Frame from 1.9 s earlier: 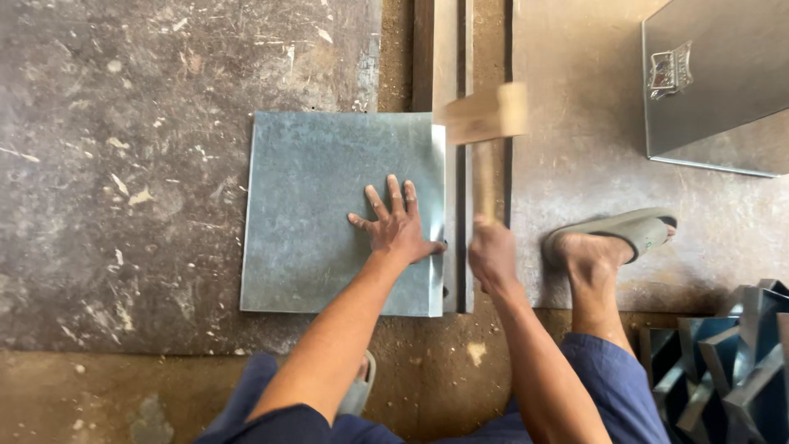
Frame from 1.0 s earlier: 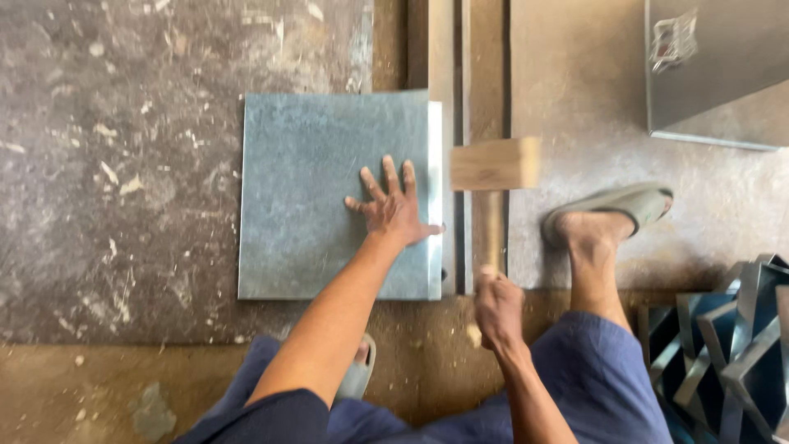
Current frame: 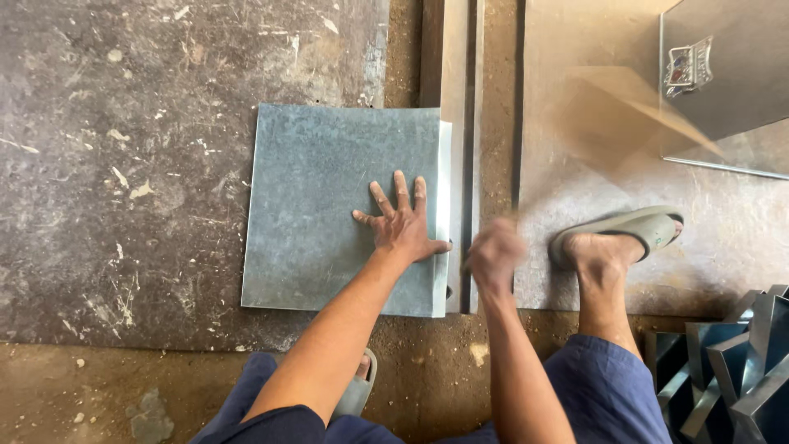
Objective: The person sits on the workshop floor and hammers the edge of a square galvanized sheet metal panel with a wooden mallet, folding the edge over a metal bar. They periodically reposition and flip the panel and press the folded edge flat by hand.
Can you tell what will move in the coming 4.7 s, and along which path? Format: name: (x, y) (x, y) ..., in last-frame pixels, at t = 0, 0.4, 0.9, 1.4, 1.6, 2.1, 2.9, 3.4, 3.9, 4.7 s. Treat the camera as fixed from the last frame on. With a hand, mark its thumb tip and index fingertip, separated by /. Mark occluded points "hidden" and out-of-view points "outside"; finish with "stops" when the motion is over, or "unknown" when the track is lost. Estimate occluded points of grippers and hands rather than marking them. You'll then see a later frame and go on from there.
wooden mallet: (598, 142) (743, 257) (495, 288) (534, 346) (539, 352) (503, 285) (616, 217) (502, 170) (602, 171) (519, 212)
left hand: (448, 250)/(417, 177) (432, 212)/(419, 178) (418, 212)/(414, 183) stops
right hand: (499, 216)/(481, 241) (558, 312)/(537, 312) (492, 369)/(477, 386) (473, 414)/(459, 429) (469, 419)/(451, 437) (493, 355)/(477, 372) (515, 290)/(500, 301) (496, 257)/(486, 268) (511, 228)/(496, 242) (500, 283)/(490, 298)

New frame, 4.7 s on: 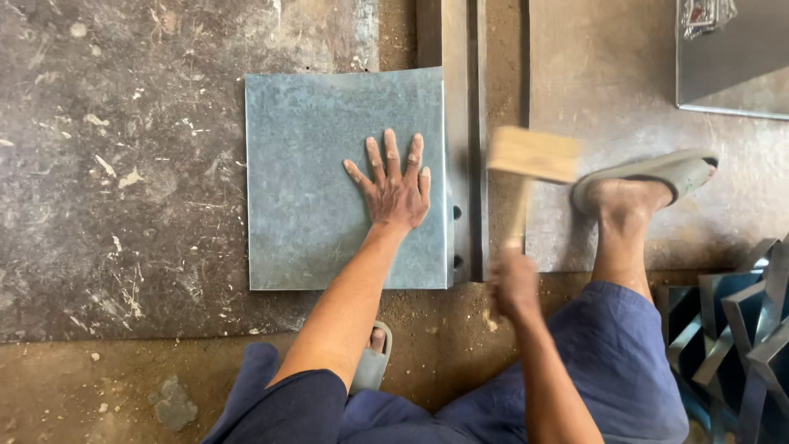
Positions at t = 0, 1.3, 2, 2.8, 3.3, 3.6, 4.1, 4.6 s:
wooden mallet: (529, 171) (533, 286) (494, 273) (644, 266) (527, 197) (501, 179) (623, 154) (494, 116)
left hand: (424, 174)/(417, 137) (433, 176)/(426, 142) (446, 189)/(450, 176) (438, 172)/(431, 133) (436, 172)/(428, 133) (434, 171)/(424, 133) stops
right hand: (511, 246)/(502, 262) (500, 362)/(486, 387) (504, 353)/(492, 379) (576, 306)/(548, 318) (531, 260)/(519, 281) (523, 243)/(512, 262) (558, 204)/(534, 216) (509, 191)/(503, 208)

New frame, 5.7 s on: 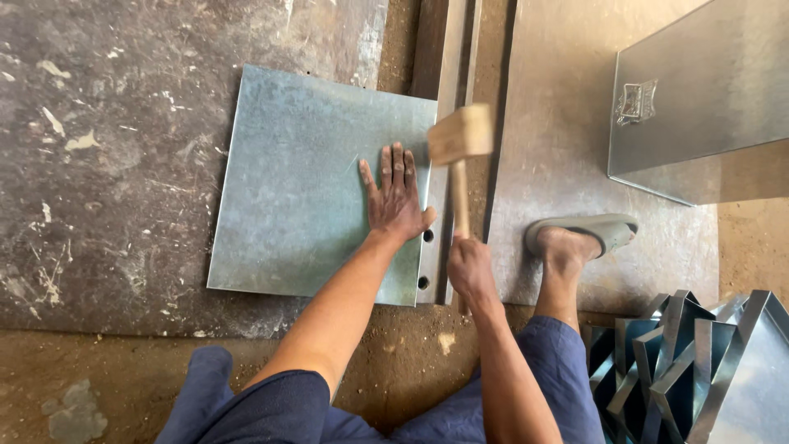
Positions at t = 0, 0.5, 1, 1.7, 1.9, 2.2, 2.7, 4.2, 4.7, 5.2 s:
wooden mallet: (460, 152) (537, 128) (470, 115) (533, 173) (465, 170) (457, 186) (519, 235) (449, 252) (522, 302) (457, 279)
left hand: (431, 215)/(403, 154) (431, 211)/(403, 149) (430, 212)/(403, 151) (423, 193)/(407, 154) (406, 179)/(408, 150) (403, 185)/(405, 156) (401, 182)/(404, 156) (402, 184)/(409, 164) (413, 183)/(415, 159) (434, 211)/(435, 200)
right hand: (462, 236)/(456, 257) (474, 217)/(465, 240) (465, 206)/(459, 223) (469, 259)/(460, 279) (457, 261)/(454, 282) (454, 271)/(449, 297) (457, 297)/(451, 313) (447, 337)/(441, 353) (460, 362)/(452, 378) (451, 373)/(446, 392)

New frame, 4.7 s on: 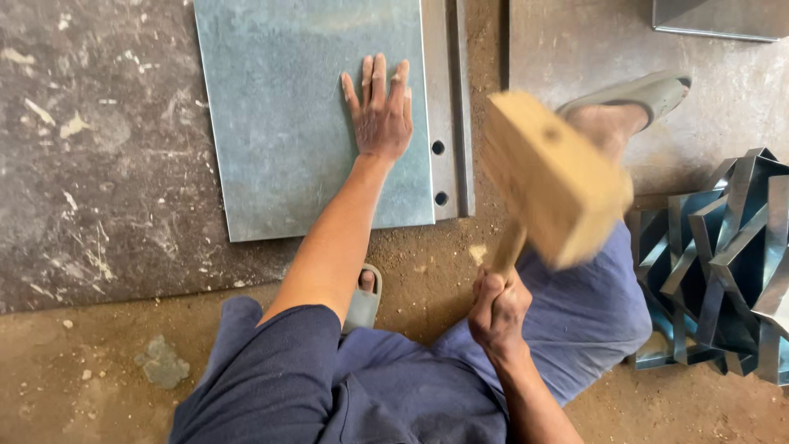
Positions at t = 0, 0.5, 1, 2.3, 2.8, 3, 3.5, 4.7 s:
wooden mallet: (546, 192) (474, 184) (484, 240) (503, 201) (485, 146) (559, 116) (526, 48) (514, 183)
left hand: (408, 87)/(404, 56) (437, 114)/(436, 101) (433, 120)/(430, 111) (426, 99)/(422, 59) (419, 97)/(411, 58) (420, 96)/(411, 57) (421, 97)/(410, 56) (375, 113)/(374, 100)
right hand: (486, 265)/(480, 282) (479, 277)/(477, 296) (480, 302)/(479, 316) (503, 268)/(490, 289) (500, 211)/(487, 230) (509, 182)/(495, 197) (499, 126)/(494, 139) (494, 219)/(504, 222)

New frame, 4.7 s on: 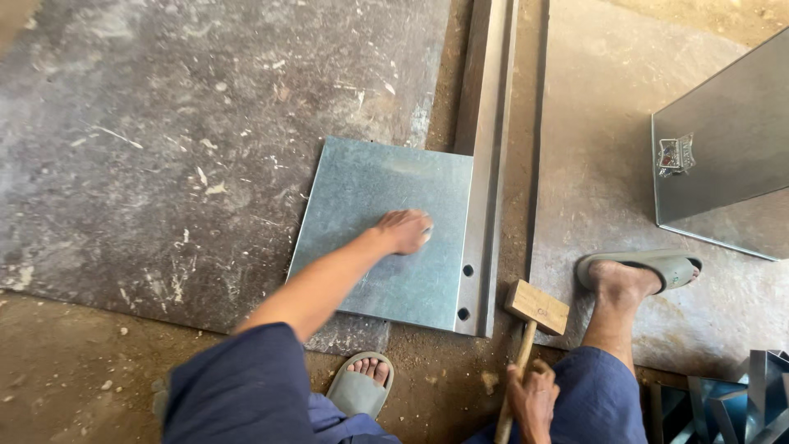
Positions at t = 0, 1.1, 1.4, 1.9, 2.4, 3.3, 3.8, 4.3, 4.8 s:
square galvanized sheet metal panel: (383, 233) (258, 169) (262, 192) (280, 199) (421, 209) (406, 204) stops
wooden mallet: (533, 322) (534, 326) (534, 326) (537, 326) (536, 328) (612, 256) (498, 312) (532, 321) (554, 353)
left hand: (426, 238)/(428, 229) (280, 274)/(243, 263) (302, 260)/(278, 234) (342, 252)/(337, 243) (366, 286)/(371, 284) (413, 274)/(419, 272) (410, 276)/(417, 275) (411, 269)/(420, 267) (410, 269)/(420, 266)
right hand: (512, 355)/(522, 362) (439, 341)/(432, 330) (505, 357)/(509, 355) (500, 364)/(516, 368) (498, 368)/(511, 377) (569, 354)/(558, 378) (533, 384)/(540, 419) (508, 400)/(503, 417) (495, 380)/(481, 397)

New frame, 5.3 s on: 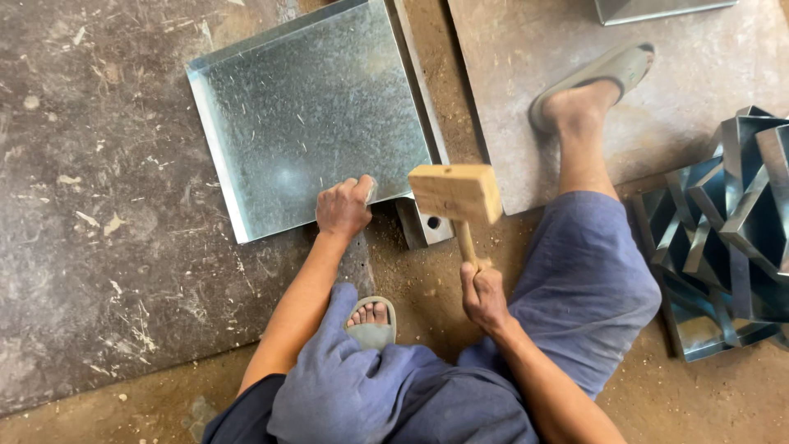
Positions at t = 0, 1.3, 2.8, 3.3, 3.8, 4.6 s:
square galvanized sheet metal panel: (311, 121) (331, 187) (318, 180) stops
wooden mallet: (457, 208) (504, 208) stops
left hand: (358, 198)/(365, 187) (295, 130)/(261, 92) (277, 275)/(300, 287) (275, 274)/(299, 283) (416, 262)/(403, 212) (420, 256)/(389, 196)
right hand: (464, 262)/(469, 282) (428, 241)/(434, 240) (423, 244)/(431, 244) (424, 246)/(430, 246) (424, 248)/(429, 248) (482, 253)/(484, 262)

